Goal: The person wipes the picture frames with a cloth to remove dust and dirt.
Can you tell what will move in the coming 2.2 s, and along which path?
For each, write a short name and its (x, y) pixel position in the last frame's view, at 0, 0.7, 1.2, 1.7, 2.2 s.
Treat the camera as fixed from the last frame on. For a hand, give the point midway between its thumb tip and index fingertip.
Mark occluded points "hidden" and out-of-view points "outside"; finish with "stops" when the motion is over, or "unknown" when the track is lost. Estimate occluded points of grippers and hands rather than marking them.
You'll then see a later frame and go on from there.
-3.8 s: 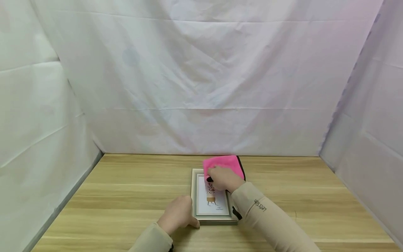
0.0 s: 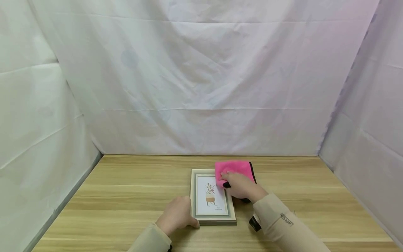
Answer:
pink cloth with black trim: (236, 176) (237, 181) (239, 184) (239, 187) (240, 193)
right hand: (222, 181) (223, 188) (223, 192) (224, 198) (226, 205)

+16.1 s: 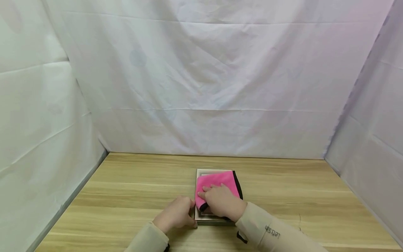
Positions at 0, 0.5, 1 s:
pink cloth with black trim: (219, 188) (218, 183) (217, 179)
right hand: (202, 204) (203, 194) (203, 190)

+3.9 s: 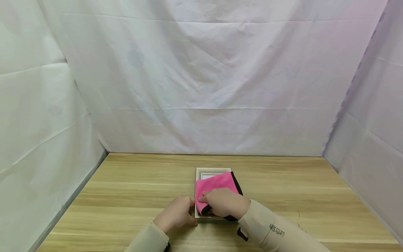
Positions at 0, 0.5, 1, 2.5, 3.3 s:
pink cloth with black trim: (218, 190) (218, 193) (218, 195) (218, 198) (218, 193)
right hand: (205, 206) (203, 212) (204, 215) (204, 220) (203, 212)

